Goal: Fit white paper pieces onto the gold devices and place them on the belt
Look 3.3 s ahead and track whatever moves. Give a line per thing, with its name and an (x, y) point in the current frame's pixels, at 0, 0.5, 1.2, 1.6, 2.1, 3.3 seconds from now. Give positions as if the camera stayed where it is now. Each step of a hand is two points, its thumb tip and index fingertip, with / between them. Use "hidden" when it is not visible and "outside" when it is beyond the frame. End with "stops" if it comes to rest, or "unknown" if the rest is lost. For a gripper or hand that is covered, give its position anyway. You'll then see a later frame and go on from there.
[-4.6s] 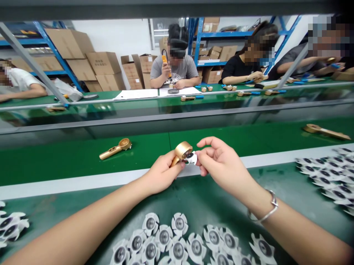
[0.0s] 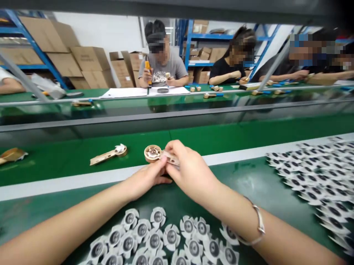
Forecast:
gold device: (160, 155) (149, 155) (156, 152) (160, 153) (162, 155) (156, 152)
white fan-shaped piece: (188, 225) (188, 225) (168, 169) (169, 158) (168, 159) (163, 154)
left hand: (166, 154)/(177, 157) (151, 151)/(155, 151) (163, 159)/(161, 155) (165, 162)/(164, 155) (160, 165)/(162, 150) (162, 159)/(159, 147)
right hand: (169, 161)/(167, 152) (198, 202)/(188, 216) (173, 164)/(170, 168) (174, 153)/(175, 152) (172, 153)/(174, 149) (175, 147)/(173, 146)

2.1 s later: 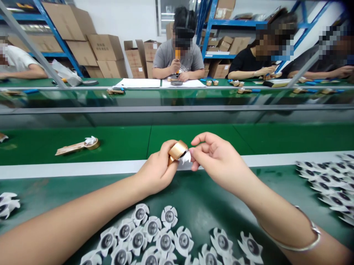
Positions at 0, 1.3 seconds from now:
gold device: (176, 152) (170, 147)
white fan-shaped piece: (185, 157) (178, 150)

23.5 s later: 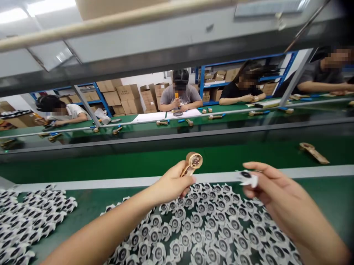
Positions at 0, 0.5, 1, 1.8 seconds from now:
gold device: (191, 166) (186, 202) (187, 202) (190, 203)
white fan-shaped piece: (247, 178) (200, 211) stops
left hand: (195, 177)/(195, 173) (179, 212)/(184, 209) (178, 211)/(181, 210) (172, 210)/(186, 193)
right hand: (250, 174)/(246, 170) (203, 198)/(208, 197) (200, 203)/(201, 197) (200, 198)/(197, 190)

